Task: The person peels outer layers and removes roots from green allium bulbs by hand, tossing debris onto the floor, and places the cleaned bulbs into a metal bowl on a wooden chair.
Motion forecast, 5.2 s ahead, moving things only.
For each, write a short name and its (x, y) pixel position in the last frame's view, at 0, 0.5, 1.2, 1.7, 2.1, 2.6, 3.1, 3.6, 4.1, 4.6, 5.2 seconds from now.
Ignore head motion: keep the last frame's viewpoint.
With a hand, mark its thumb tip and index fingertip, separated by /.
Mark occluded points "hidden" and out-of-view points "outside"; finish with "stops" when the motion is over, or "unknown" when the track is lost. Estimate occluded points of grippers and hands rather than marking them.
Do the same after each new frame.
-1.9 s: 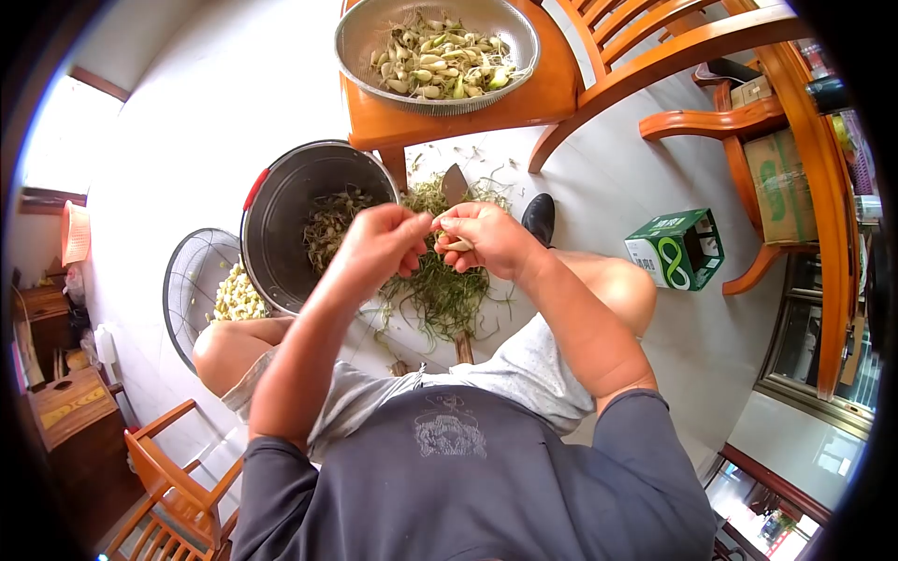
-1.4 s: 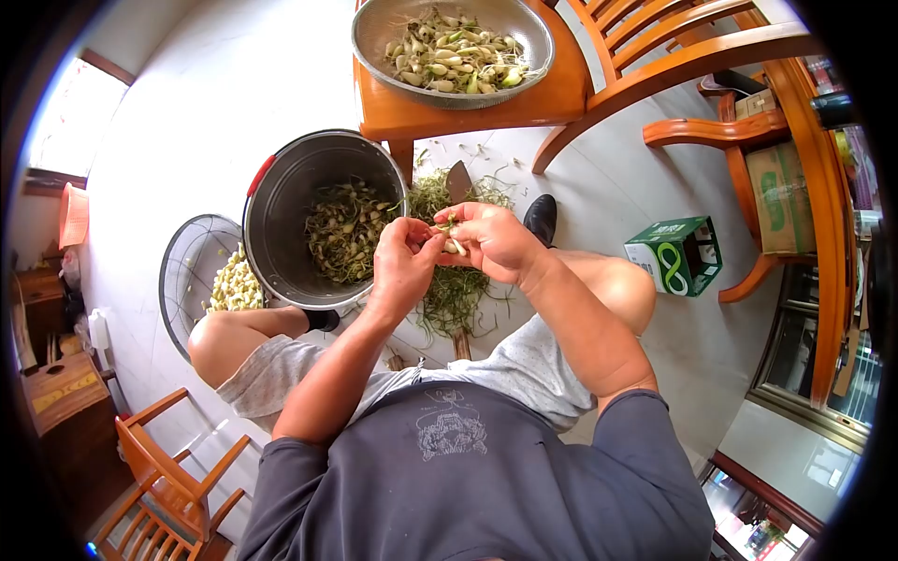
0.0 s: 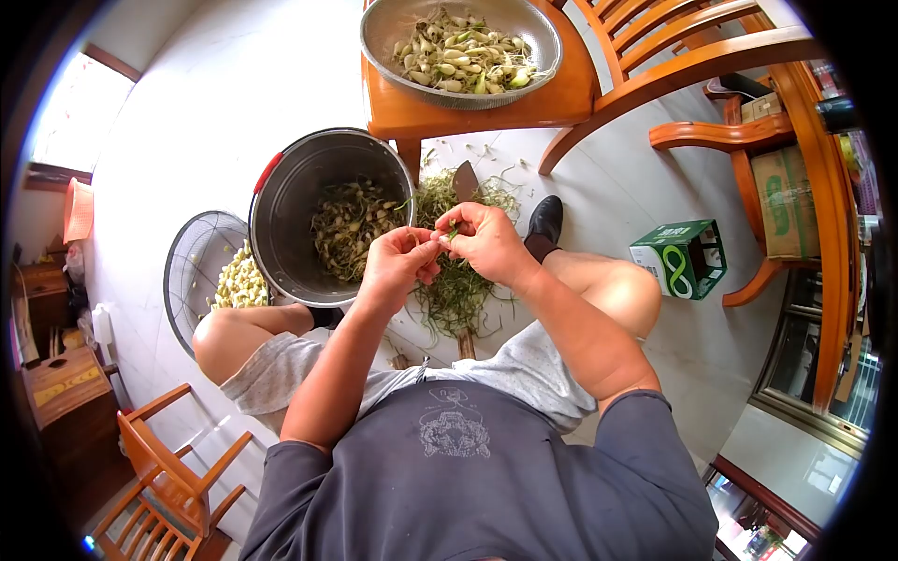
slender pale allium bulb: (445, 236) (440, 245) (436, 213) hidden hidden hidden hidden hidden hidden hidden hidden
bunch of green allium bulbs with roots: hidden hidden hidden hidden hidden hidden (352, 244) (325, 211) (332, 195) (326, 167) (331, 207)
left hand: (437, 241)/(438, 238) (432, 247)/(430, 244) (432, 213)/(428, 212) (492, 25)/(468, 4) (274, 160)/(275, 152) (222, 207)/(221, 200) (218, 215)/(219, 213) (273, 226)/(280, 225) (322, 222)/(331, 209) (280, 205)/(286, 203) (311, 199)/(331, 207)
right hand: (441, 236)/(440, 231) (451, 250)/(440, 240) (467, 227)/(463, 218) (471, 259)/(467, 262) (414, 241)/(412, 234) (358, 280)/(347, 243) (354, 243)/(355, 229) (327, 204)/(311, 201) (332, 186)/(309, 192) (342, 148)/(317, 165) (325, 207)/(316, 225)

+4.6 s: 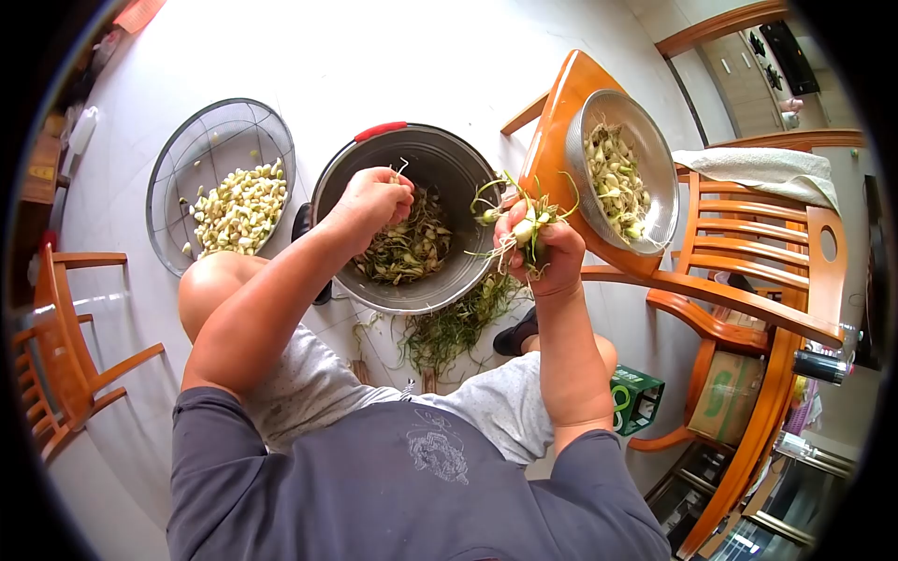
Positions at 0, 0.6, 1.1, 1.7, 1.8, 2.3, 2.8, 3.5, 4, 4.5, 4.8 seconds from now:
bunch of green allium bulbs with roots: (526, 227) (502, 261) (545, 293) (515, 265) (508, 263) (521, 241) (543, 307) (522, 307) (562, 329) (526, 318) (526, 321)
left hand: (410, 192)/(414, 193) (465, 223)/(481, 248) (414, 170)/(419, 165) (499, 278)/(487, 252) (496, 275)/(486, 247) (443, 218)/(441, 204) (527, 282)/(520, 288) (531, 303)/(529, 291) (514, 296)/(521, 287) (528, 333)/(517, 327) (524, 322)/(522, 317)
right hand: (555, 229)/(518, 217) (528, 277)/(490, 273) (569, 301)/(523, 292) (513, 271)/(491, 253) (508, 266)/(486, 246) (521, 226)/(504, 220) (542, 311)/(533, 311) (523, 328)/(521, 329) (571, 308)/(550, 313) (541, 307)/(519, 310) (543, 307)/(521, 307)

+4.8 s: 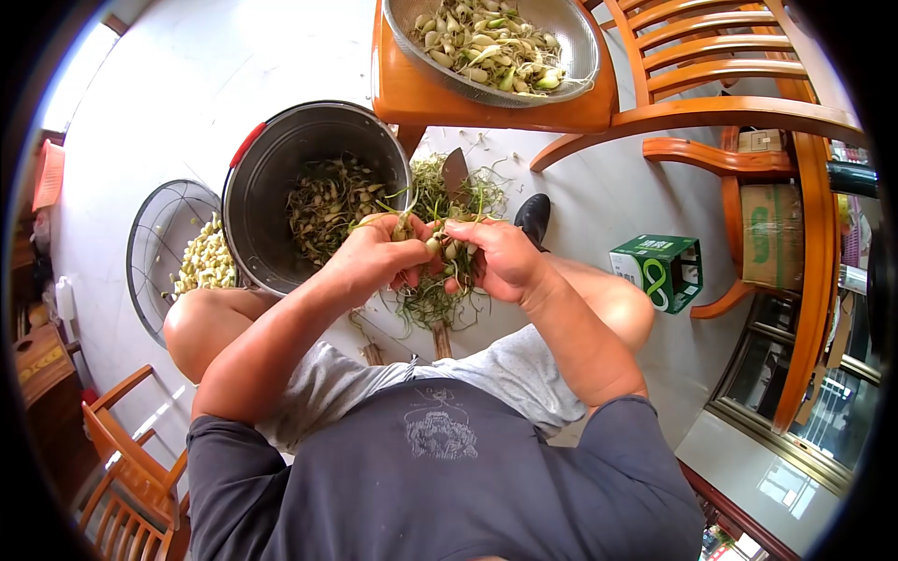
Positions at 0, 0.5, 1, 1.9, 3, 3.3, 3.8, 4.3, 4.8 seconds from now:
bunch of green allium bulbs with roots: (438, 247) (410, 209) (341, 216) (447, 223) (422, 236) (398, 221) (424, 224) (429, 231) (407, 222)
left hand: (429, 250)/(430, 244) (349, 224)/(347, 211) (332, 212)/(333, 217) (432, 222)/(429, 222) (414, 242)/(419, 231) (404, 223)/(409, 214) (436, 236)/(436, 226) (439, 246)/(441, 233) (418, 221)/(415, 222)
right hand: (455, 221)/(429, 233) (431, 170)/(396, 179) (368, 172)/(340, 181) (481, 195)/(453, 197) (452, 213)/(429, 225) (508, 176)/(484, 183) (471, 196)/(441, 198) (454, 203)/(428, 202) (461, 200)/(439, 206)

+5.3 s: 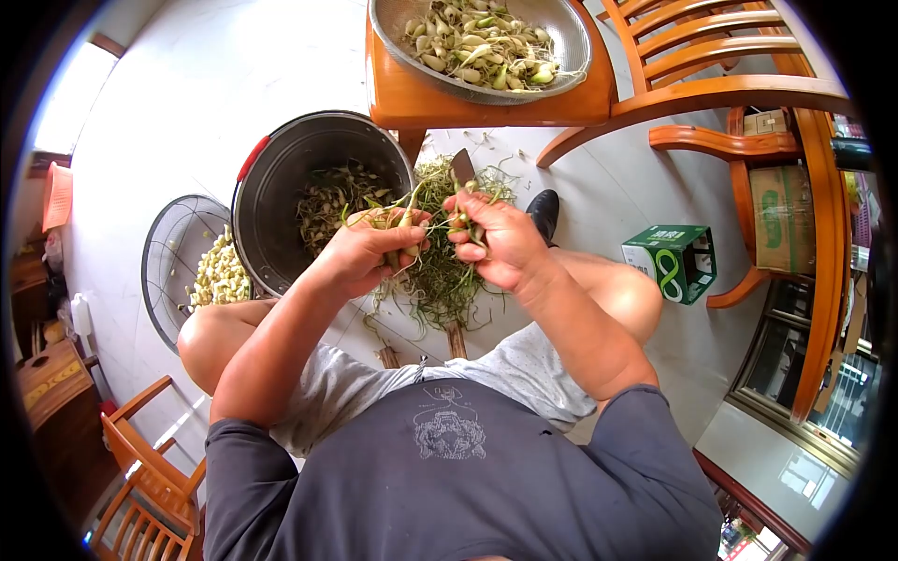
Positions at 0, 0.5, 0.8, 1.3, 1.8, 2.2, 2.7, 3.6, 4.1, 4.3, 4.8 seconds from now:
bunch of green allium bulbs with roots: (397, 227) (371, 220) (319, 220) (291, 239) (278, 231) (287, 140) (383, 70) (401, 258) (383, 256) (391, 258) (389, 219)
left hand: (417, 228)/(426, 219) (393, 208)/(401, 202) (333, 205)/(335, 201) (308, 228)/(318, 222) (295, 212)/(303, 199) (319, 117)/(328, 109) (428, 59)/(422, 63) (421, 269)/(413, 264) (415, 264)/(408, 262) (423, 266)/(416, 264) (427, 209)/(421, 215)
right hand: (466, 193)/(452, 206) (471, 205)/(466, 214) (406, 236)/(415, 238) (348, 233)/(341, 226) (347, 242)/(349, 234) (400, 307)/(404, 300) (479, 214)/(478, 221) (415, 233)/(420, 239) (441, 255)/(433, 255) (442, 259)/(440, 256) (469, 218)/(467, 220)

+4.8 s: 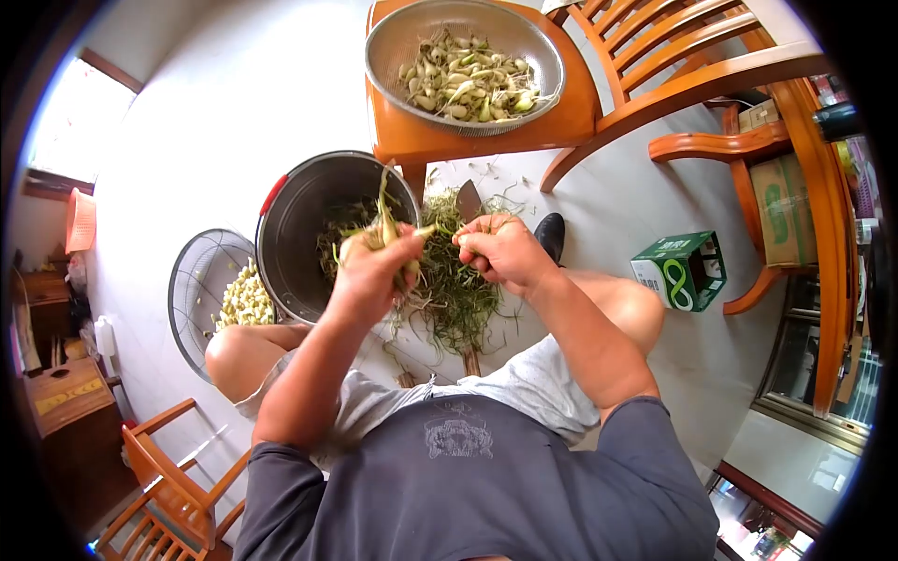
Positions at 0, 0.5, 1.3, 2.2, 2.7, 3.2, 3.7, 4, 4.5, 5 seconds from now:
bunch of green allium bulbs with roots: (387, 241) (396, 122) (463, 246) (440, 264) (429, 279) (425, 266) (438, 89) (417, 161) (416, 232) (424, 241)
left hand: (419, 230)/(415, 237) (429, 119)/(427, 122) (479, 255)/(475, 261) (475, 262)/(469, 264) (454, 270)/(449, 279) (455, 262)/(448, 269) (466, 57)/(464, 78) (443, 139)/(451, 144) (440, 218)/(443, 223) (440, 226)/(446, 224)
right hand: (461, 239)/(460, 240) (490, 220)/(483, 218) (490, 213)/(474, 212) (487, 242)/(477, 239) (460, 275)/(445, 267) (477, 255)/(477, 255) (491, 264)/(485, 267) (493, 265)/(491, 263) (445, 250)/(449, 238) (456, 231)/(451, 219)

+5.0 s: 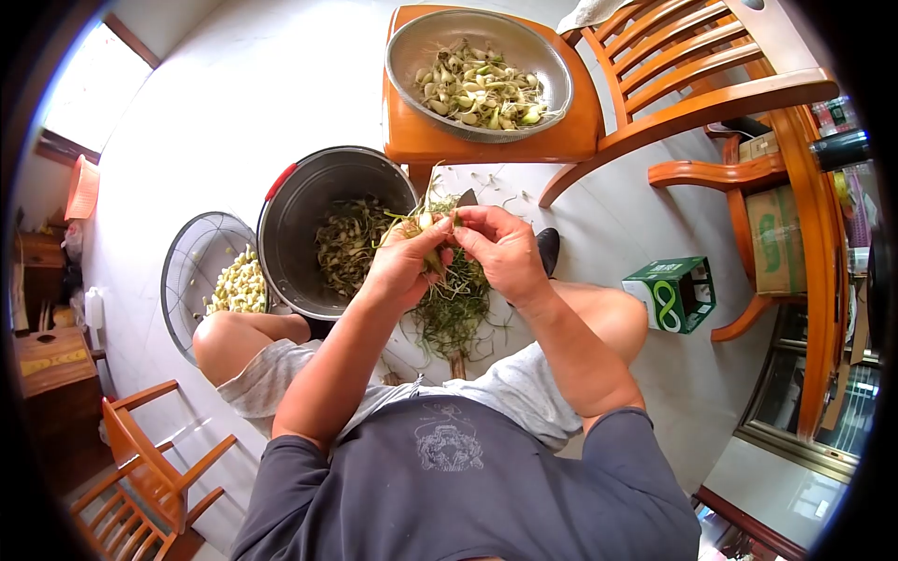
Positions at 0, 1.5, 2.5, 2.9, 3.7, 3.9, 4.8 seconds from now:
bunch of green allium bulbs with roots: (427, 234) (422, 226) (440, 222) (431, 229) (429, 236) (429, 230) (437, 214)
left hand: (444, 222)/(449, 221) (449, 219)/(447, 231) (455, 196)/(476, 205) (446, 210)/(460, 206) (456, 226)/(456, 231) (457, 221)/(457, 227) (471, 206)/(465, 221)
right hand: (458, 228)/(454, 216) (480, 203)/(476, 199) (479, 213)/(474, 192) (474, 214)/(470, 213) (468, 224)/(464, 216) (468, 221)/(466, 216) (496, 145)/(495, 136)

